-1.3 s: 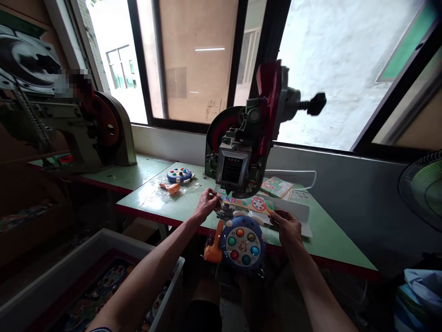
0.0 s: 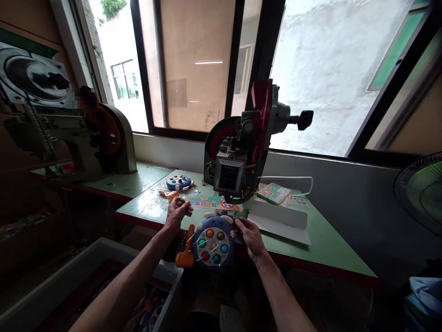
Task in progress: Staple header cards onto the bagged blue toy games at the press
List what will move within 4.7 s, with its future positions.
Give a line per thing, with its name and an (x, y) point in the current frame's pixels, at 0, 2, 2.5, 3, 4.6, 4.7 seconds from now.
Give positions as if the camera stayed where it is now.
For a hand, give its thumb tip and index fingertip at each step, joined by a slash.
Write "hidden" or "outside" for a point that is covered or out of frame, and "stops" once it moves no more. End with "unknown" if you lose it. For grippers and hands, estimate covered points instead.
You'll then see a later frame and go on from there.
folding header card: (278, 221) (278, 221) (278, 221) (276, 217) hidden (305, 309)
right hand: (235, 218)/(234, 220) (246, 295)/(248, 293) (286, 216)/(288, 203) (292, 224)/(286, 225) unknown

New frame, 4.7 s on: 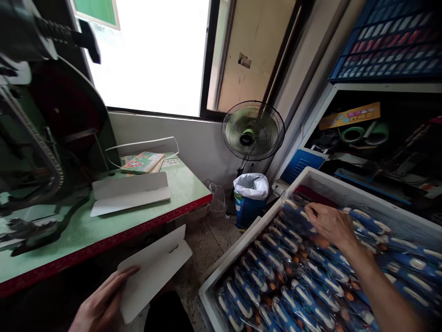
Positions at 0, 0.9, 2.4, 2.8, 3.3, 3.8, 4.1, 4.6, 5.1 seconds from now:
folding header card: (155, 269) (125, 297) outside outside outside (8, 326) outside outside outside
bagged blue toy game: (298, 218) outside outside outside outside outside outside outside outside
left hand: (126, 284)/(138, 271) (75, 324)/(103, 312) outside outside outside outside outside outside outside
right hand: (308, 208)/(307, 212) (171, 261)/(177, 251) (97, 299)/(99, 312) (90, 294)/(96, 299) (98, 291)/(107, 284) (99, 285)/(113, 285) (98, 284)/(111, 284) (89, 290)/(106, 255) (85, 297)/(89, 292)

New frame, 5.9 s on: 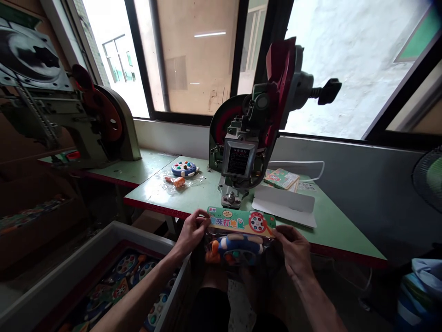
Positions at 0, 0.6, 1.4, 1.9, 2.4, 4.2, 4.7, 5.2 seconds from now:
folding header card: (242, 221) (253, 194) (229, 191) (229, 190) (210, 187) hidden hidden hidden
bagged blue toy game: (239, 251) (250, 233) (232, 228) (234, 227) (215, 224) hidden hidden hidden
folding header card: (284, 206) (284, 206) (284, 206) (284, 206) (284, 206) (284, 206) (284, 206) (302, 195)
left hand: (211, 221)/(209, 222) (226, 188)/(220, 188) (208, 186)/(200, 186) (217, 189)/(216, 195) unknown
right hand: (273, 229)/(277, 229) (276, 201)/(282, 201) (256, 195)/(261, 195) (257, 193)/(257, 195) (234, 202)/(231, 206) (244, 279)/(246, 280) (296, 200)/(302, 185) (303, 200)/(297, 195)

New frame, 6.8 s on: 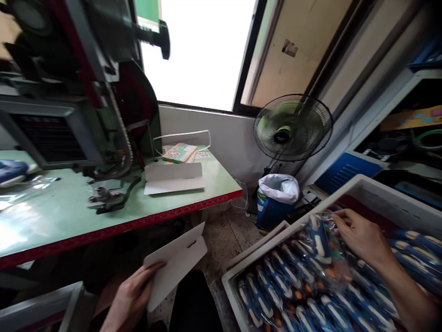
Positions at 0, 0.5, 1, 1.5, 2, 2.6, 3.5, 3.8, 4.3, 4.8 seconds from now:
folding header card: (175, 261) (162, 244) (128, 265) (108, 280) (93, 278) (104, 264) (95, 270) (98, 282) (100, 277) (92, 267)
bagged blue toy game: (269, 238) (168, 257) (124, 317) outside outside outside outside outside outside outside
left hand: (159, 277)/(165, 267) (149, 278)/(156, 266) (68, 305)/(100, 297) (38, 323)/(76, 313) (28, 325)/(48, 301) (18, 323)/(37, 304) outside/(12, 312) outside outside/(25, 318) outside

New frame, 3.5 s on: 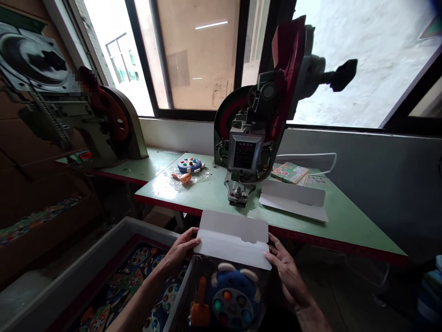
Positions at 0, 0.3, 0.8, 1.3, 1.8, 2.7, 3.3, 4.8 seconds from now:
folding header card: (233, 239) (232, 248) (233, 245) (233, 236) (258, 193) (246, 186) (237, 186) (155, 215)
bagged blue toy game: (233, 298) (232, 299) (232, 297) (230, 275) (255, 231) (244, 223) (240, 223) (158, 261)
left hand: (202, 239)/(202, 235) (200, 243)/(202, 246) (201, 245)/(206, 242) (200, 237)/(200, 237) (231, 188)/(227, 187) (221, 181)/(214, 181) (216, 182)/(214, 185) (137, 228)/(142, 232)
right hand: (265, 248)/(266, 233) (267, 252)/(262, 254) (262, 253)/(262, 245) unknown

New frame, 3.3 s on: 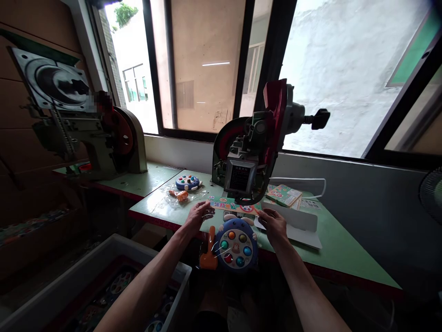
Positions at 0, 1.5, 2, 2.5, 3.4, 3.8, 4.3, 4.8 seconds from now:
folding header card: (233, 206) (150, 232) hidden hidden hidden hidden hidden hidden
bagged blue toy game: (235, 245) (147, 285) outside outside hidden hidden hidden hidden
folding header card: (298, 226) (298, 226) (298, 226) (298, 226) (279, 219) (273, 305) (256, 308) (260, 304)
left hand: (213, 201)/(211, 204) (131, 245)/(134, 251) unknown
right hand: (258, 209)/(264, 210) (230, 254)/(231, 254) (229, 303)/(230, 301) (249, 285)/(251, 284) (298, 213)/(294, 212) (302, 292)/(297, 295) unknown

